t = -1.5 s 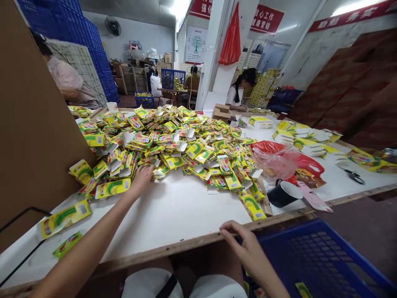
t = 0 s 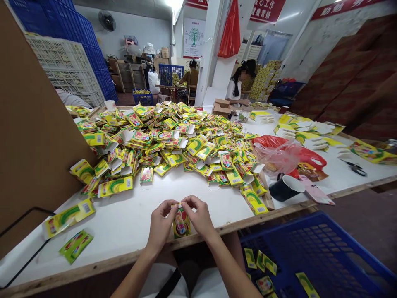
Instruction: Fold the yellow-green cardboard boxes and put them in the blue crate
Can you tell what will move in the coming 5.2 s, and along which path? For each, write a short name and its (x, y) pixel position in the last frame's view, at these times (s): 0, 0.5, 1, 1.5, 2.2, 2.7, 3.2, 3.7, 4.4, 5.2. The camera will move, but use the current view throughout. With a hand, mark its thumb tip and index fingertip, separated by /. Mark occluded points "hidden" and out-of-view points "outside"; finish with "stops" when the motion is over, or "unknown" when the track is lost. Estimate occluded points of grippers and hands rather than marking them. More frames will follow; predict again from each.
yellow-green cardboard box: (181, 221) (194, 221) hidden hidden hidden hidden hidden hidden hidden hidden
yellow-green cardboard box: (146, 175) (146, 175) (147, 174) (184, 215) (192, 224) (192, 222) (191, 221) hidden hidden hidden
yellow-green cardboard box: hidden hidden hidden (178, 174) (178, 174) (178, 174) (178, 174) (178, 173) (190, 215) (182, 222)
left hand: (179, 207)/(180, 206) (194, 229)/(197, 217) (153, 178)/(142, 170) (177, 220)/(185, 208) (187, 217)/(191, 215) (189, 208)/(190, 207) (185, 211)/(189, 209) (186, 174)/(174, 167) (186, 210)/(181, 202) (180, 214)/(182, 210)
right hand: (184, 203)/(181, 206) (198, 220)/(196, 218) (258, 238)/(255, 234) (187, 219)/(184, 213) (198, 216)/(191, 215) (194, 207)/(190, 206) (190, 208)/(188, 209) (240, 222)/(239, 225) (194, 212)/(198, 203) (188, 205)/(183, 207)

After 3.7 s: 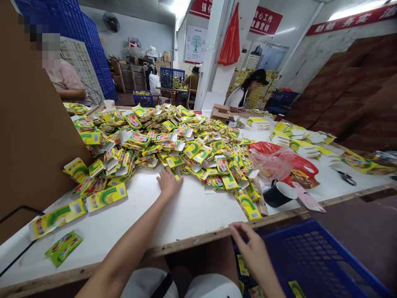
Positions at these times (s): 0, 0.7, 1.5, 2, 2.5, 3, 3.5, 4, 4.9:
yellow-green cardboard box: (174, 175) (183, 219) (175, 226) (173, 228) (174, 225) (175, 224) (179, 225) hidden hidden
left hand: (181, 177)/(170, 170) (180, 214)/(175, 205) (173, 218)/(176, 213) (172, 212)/(174, 210) (174, 214)/(176, 208) (173, 209)/(176, 207) (171, 216)/(172, 204) (172, 216)/(175, 214) (165, 208)/(162, 201)
right hand: (233, 228)/(232, 230) (188, 216)/(192, 207) (181, 209)/(177, 211) (178, 209)/(175, 209) (178, 205)/(176, 208) (178, 206)/(176, 208) (188, 211)/(185, 213) (211, 174)/(213, 173) (167, 241)/(161, 223)

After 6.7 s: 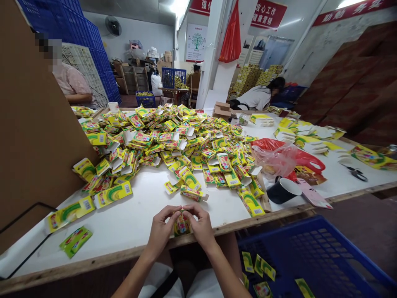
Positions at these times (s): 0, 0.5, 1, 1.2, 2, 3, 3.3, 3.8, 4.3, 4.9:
yellow-green cardboard box: (194, 194) (199, 196) (189, 217) (189, 217) (187, 220) (185, 220) (186, 219) hidden hidden hidden
yellow-green cardboard box: (190, 179) (190, 179) (190, 179) (190, 179) (190, 179) (190, 179) (190, 179) (188, 179) (177, 211) (181, 221)
left hand: (180, 214)/(183, 210) (196, 198)/(202, 188) (187, 212)/(190, 210) (186, 208)/(188, 201) (184, 212)/(187, 208) (185, 211)/(183, 211) (183, 216)/(181, 203) (179, 213)/(180, 213) (176, 211)/(171, 200) (177, 211)/(176, 203)
right hand: (184, 212)/(181, 210) (244, 227)/(240, 225) (196, 211)/(191, 208) (196, 207)/(193, 203) (191, 210)/(189, 208) (188, 209)/(186, 208) (191, 209)/(189, 208) (187, 188)/(190, 176) (184, 215)/(185, 201) (186, 209)/(184, 204)

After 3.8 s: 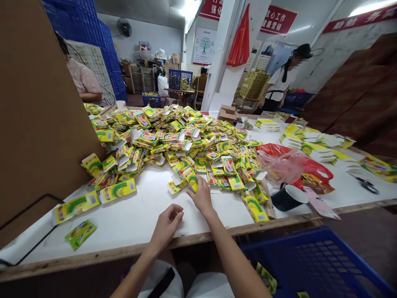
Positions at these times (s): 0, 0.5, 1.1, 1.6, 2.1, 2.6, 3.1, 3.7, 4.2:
yellow-green cardboard box: (192, 180) (181, 211) (185, 221) (187, 220) (187, 221) (187, 220) (188, 221) hidden hidden
yellow-green cardboard box: hidden (186, 173) (186, 173) (186, 173) (186, 173) (186, 173) (186, 173) (188, 172) (192, 220)
left hand: (183, 213)/(184, 213) (180, 211)/(176, 200) (181, 211)/(181, 203) (188, 206)/(189, 203) (186, 209)/(187, 205) (186, 208)/(187, 207) (186, 212)/(188, 209) (185, 175)/(184, 178) (183, 223)/(188, 215)
right hand: (191, 188)/(195, 177) (188, 215)/(190, 201) (190, 209)/(188, 204) (191, 205)/(189, 205) (191, 206)/(188, 206) (192, 206)/(190, 207) (190, 209)/(188, 209) (227, 220)/(225, 225) (203, 224)/(201, 219)

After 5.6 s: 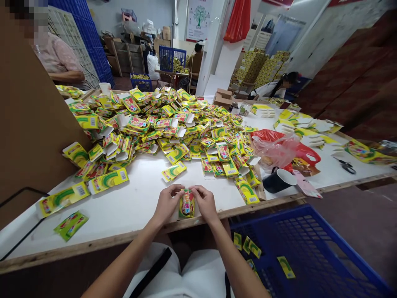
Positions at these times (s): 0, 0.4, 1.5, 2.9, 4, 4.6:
yellow-green cardboard box: (174, 172) (174, 172) (179, 171) (186, 212) (185, 214) (181, 206)
left hand: (184, 192)/(186, 189) (182, 192)/(182, 193) (174, 180)/(177, 175) (177, 219)/(183, 209) (176, 223)/(173, 206) (180, 195)/(182, 192)
right hand: (193, 190)/(190, 190) (188, 191)/(185, 192) (228, 206)/(225, 205) (195, 213)/(192, 208) (195, 219)/(196, 207) (185, 193)/(183, 191)

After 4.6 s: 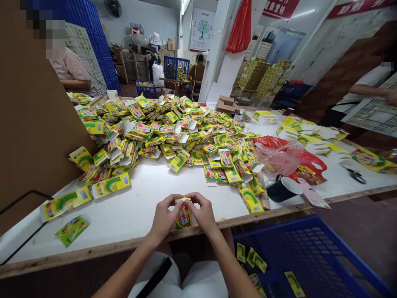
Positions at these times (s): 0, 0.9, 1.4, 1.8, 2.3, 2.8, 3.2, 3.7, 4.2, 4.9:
yellow-green cardboard box: (183, 214) (247, 247) hidden hidden hidden hidden hidden hidden hidden hidden
yellow-green cardboard box: (179, 161) (179, 160) (189, 202) (184, 211) (182, 215) (182, 214) (264, 254) hidden hidden hidden
bunch of yellow-green cardboard boxes: hidden hidden (220, 172) (220, 172) (220, 172) (220, 172) (220, 172) (220, 169) (198, 178) (180, 188)
yellow-green cardboard box: hidden hidden hidden hidden hidden hidden hidden hidden (245, 185) (228, 188)
left hand: (182, 201)/(184, 199) (182, 169)/(176, 158) (187, 205)/(187, 195) (184, 204)/(186, 199) (180, 202)/(182, 200) (179, 205)/(183, 200) (179, 205)/(181, 204) (183, 207)/(184, 206) (185, 209)/(186, 206) (176, 206)/(176, 204)
right hand: (187, 199)/(185, 198) (245, 215)/(246, 215) (198, 200)/(201, 195) (191, 198)/(187, 199) (186, 201)/(183, 199) (185, 202)/(184, 200) (254, 205)/(252, 201) (226, 168)/(234, 159) (193, 198)/(200, 180) (223, 191)/(231, 182)

